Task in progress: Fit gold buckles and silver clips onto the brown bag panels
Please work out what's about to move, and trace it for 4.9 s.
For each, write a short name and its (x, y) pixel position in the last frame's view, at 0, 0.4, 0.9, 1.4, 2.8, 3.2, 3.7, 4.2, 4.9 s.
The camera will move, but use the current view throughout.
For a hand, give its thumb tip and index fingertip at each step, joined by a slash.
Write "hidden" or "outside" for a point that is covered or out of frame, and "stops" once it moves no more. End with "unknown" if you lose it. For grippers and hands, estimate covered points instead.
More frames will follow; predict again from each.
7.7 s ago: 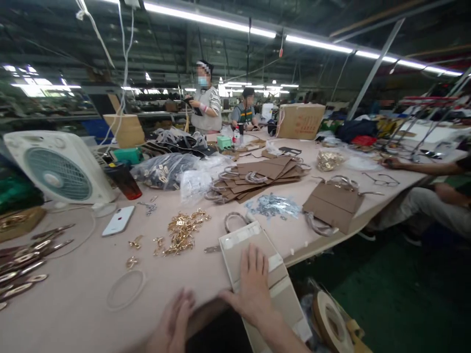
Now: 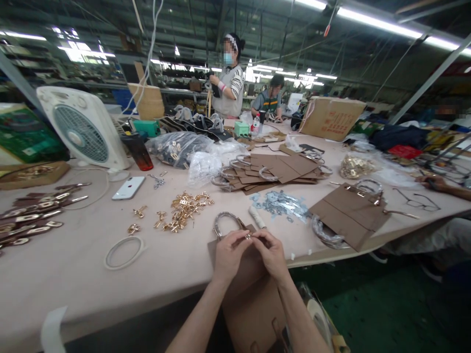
gold buckle: (249, 236) (251, 240) (252, 242) (253, 243) (201, 242) stops
thin white tape roll: (124, 252) (124, 252) (124, 252) (124, 252) (124, 252) (153, 264) (152, 273) (155, 267) (130, 260)
left hand: (251, 239)/(249, 234) (252, 241)/(251, 236) (254, 245)/(255, 240) (255, 246)/(256, 242) (135, 278)/(141, 263) (159, 279)/(165, 264) (174, 279)/(184, 270) (172, 276)/(178, 279) (143, 251)/(146, 236)
right hand: (254, 239)/(253, 238) (257, 243)/(257, 244) (258, 241)/(255, 242) (259, 239)/(255, 241) (165, 275)/(163, 261) (173, 267)/(169, 266) (183, 275)/(180, 279) (175, 288)/(170, 299) (247, 231)/(248, 231)

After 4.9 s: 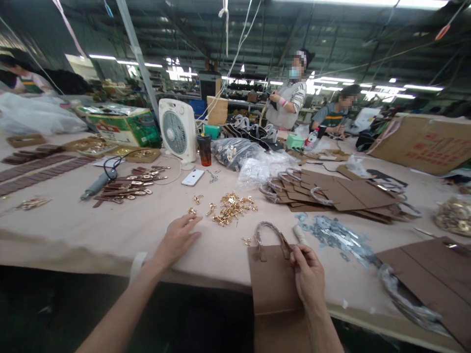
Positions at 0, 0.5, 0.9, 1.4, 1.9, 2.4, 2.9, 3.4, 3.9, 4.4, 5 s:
gold buckle: (247, 241) (255, 239) (302, 247) (305, 249) (301, 248) (298, 246) (302, 249) (302, 255) (299, 252) (308, 256) (306, 257)
thin white tape roll: (190, 235) (180, 227) stops
left hand: (201, 232)/(205, 220) (257, 241)/(260, 242) (295, 253)/(296, 250) (300, 257)/(305, 260) (296, 258)/(307, 261) (297, 258)/(308, 262) (301, 263)/(311, 270) (304, 267)/(298, 263) (297, 259)/(296, 261) (303, 263)/(309, 252) (305, 262)/(306, 257)

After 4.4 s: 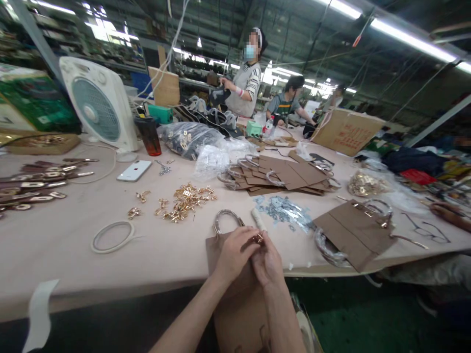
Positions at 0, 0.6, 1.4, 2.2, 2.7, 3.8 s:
gold buckle: (260, 237) (258, 238) (262, 240) (261, 240) (259, 242) (249, 238)
left hand: (256, 245)/(261, 233) (257, 244)/(258, 239) (258, 245)/(261, 244) (257, 244)/(259, 243) (257, 247)/(260, 249) (229, 255)/(218, 248)
right hand: (263, 232)/(259, 231) (261, 243)/(258, 234) (263, 245)/(260, 236) (262, 245)/(259, 237) (261, 245)/(258, 238) (243, 239)/(241, 232)

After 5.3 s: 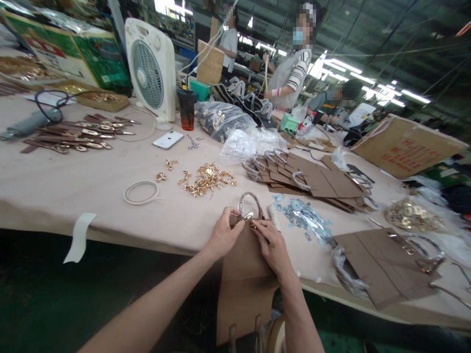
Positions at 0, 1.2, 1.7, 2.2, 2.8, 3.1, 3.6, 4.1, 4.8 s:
brown bag panel with handles: (247, 275) (246, 275) (248, 277) (249, 275) (249, 275) (250, 276) (247, 274) (242, 274) (243, 244)
left hand: (242, 222)/(238, 216) (242, 222)/(239, 218) (242, 227)/(251, 226) (245, 233)/(254, 231) (245, 233)/(251, 227) (245, 228)/(245, 228) (242, 220)/(239, 216) (241, 219)/(238, 217) (238, 231)/(240, 223)

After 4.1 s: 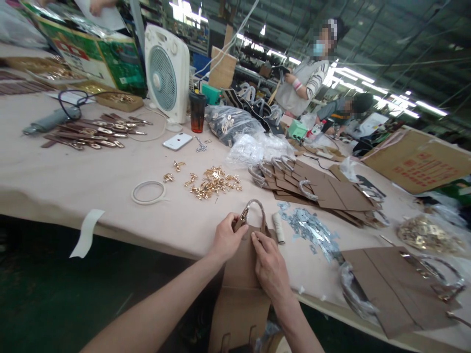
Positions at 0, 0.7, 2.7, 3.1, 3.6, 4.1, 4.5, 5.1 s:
brown bag panel with handles: (244, 284) (247, 252) (247, 271) (228, 272) (225, 274) (224, 271) (224, 269) (227, 257)
gold buckle: (252, 234) (250, 236) (253, 230) (244, 222) (237, 225) (237, 223) (235, 223) (238, 229)
gold oval buckle piece: hidden hidden (191, 164) (214, 206) (208, 208) stops
left hand: (246, 226)/(244, 224) (243, 239)/(245, 230) (238, 224)/(240, 217) (234, 218)/(234, 206) (229, 215)/(232, 207) (229, 214)/(232, 208) (229, 214)/(232, 210) (225, 211)/(228, 206)

